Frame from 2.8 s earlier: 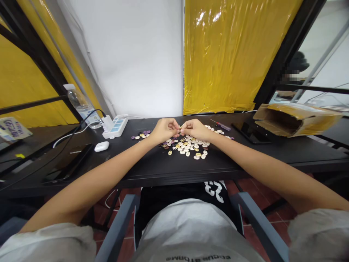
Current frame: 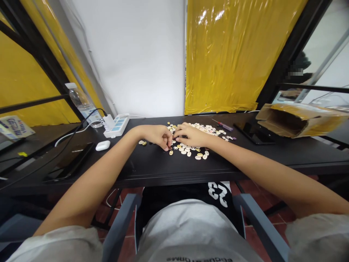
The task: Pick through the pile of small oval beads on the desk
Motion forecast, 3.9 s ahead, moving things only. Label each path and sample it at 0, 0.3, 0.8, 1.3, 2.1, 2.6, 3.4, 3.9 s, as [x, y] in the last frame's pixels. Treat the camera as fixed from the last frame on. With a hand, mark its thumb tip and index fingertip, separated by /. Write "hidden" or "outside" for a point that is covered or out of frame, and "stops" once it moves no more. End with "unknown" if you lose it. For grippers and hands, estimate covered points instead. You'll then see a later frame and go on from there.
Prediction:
left hand: [166, 151]/[171, 149] [170, 151]/[174, 148] [172, 143]/[173, 145] [176, 132]/[178, 132] [178, 129]/[179, 128] [179, 125]/[181, 125] stops
right hand: [177, 139]/[173, 141] [178, 140]/[176, 142] [180, 135]/[178, 136] [179, 130]/[178, 129] [179, 128]/[179, 126] [182, 126]/[179, 123] stops

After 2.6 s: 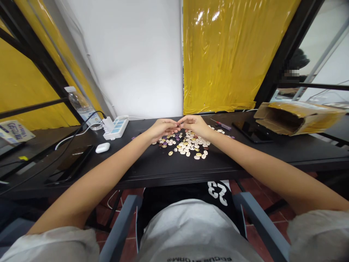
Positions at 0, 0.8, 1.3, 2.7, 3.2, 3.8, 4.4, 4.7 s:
left hand: [178, 126]/[180, 126] [178, 126]/[179, 126] [178, 126]/[180, 128] [179, 127]/[180, 126] [180, 128]/[180, 126] stops
right hand: [180, 127]/[178, 124] [180, 128]/[181, 126] [179, 126]/[179, 126] [180, 129]/[180, 125] [181, 129]/[182, 126] [181, 131]/[181, 128] stops

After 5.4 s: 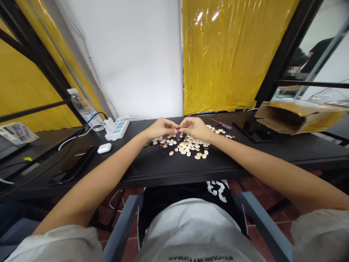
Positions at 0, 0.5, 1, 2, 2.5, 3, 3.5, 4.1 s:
left hand: [178, 133]/[181, 130] [180, 132]/[182, 129] [181, 132]/[183, 130] [180, 132]/[181, 130] [163, 127]/[166, 128] [146, 136]/[148, 138] [162, 137]/[166, 137] [161, 139]/[167, 139]
right hand: [179, 131]/[180, 128] [180, 130]/[183, 128] [181, 130]/[183, 129] [180, 131]/[185, 126] [180, 133]/[179, 130] [171, 149]/[164, 148] [174, 146]/[171, 147] [182, 133]/[181, 136]

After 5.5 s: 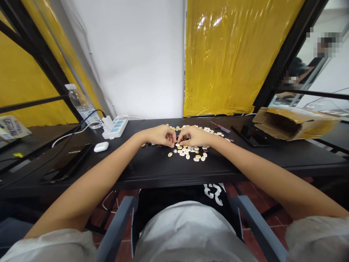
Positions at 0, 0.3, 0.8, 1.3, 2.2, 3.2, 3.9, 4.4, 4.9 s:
cream patterned oval bead: [177, 145] [176, 146] [175, 144] [177, 133] [178, 129] [179, 131] [180, 132] [181, 127] [181, 128]
left hand: [173, 147]/[175, 144] [173, 146]/[174, 144] [173, 143]/[177, 143] [175, 136]/[179, 134] [179, 129]/[177, 129] [181, 133]/[179, 131] [183, 133]/[180, 131] [181, 129]/[179, 127] [182, 130]/[179, 128]
right hand: [181, 145]/[178, 145] [180, 145]/[176, 145] [180, 145]/[179, 145] [181, 134]/[178, 133] [179, 131]/[181, 132] [180, 131]/[182, 132] [179, 133]/[184, 133] [182, 130]/[182, 128] [181, 130]/[183, 130]

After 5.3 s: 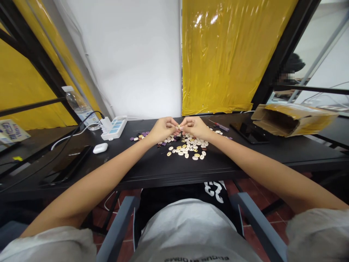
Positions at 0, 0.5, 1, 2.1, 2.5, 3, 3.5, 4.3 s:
left hand: [180, 129]/[178, 127] [170, 124]/[172, 124] [166, 122]/[167, 123] [155, 124]/[157, 127] [145, 127]/[144, 130] [163, 129]/[164, 130] [171, 134]/[179, 137] [175, 136]/[178, 137]
right hand: [178, 129]/[181, 129] [186, 132]/[183, 132] [186, 137]/[184, 137] [186, 133]/[182, 132] [188, 137]/[186, 136] [189, 133]/[184, 135] [187, 127]/[183, 130] [186, 130]/[182, 131]

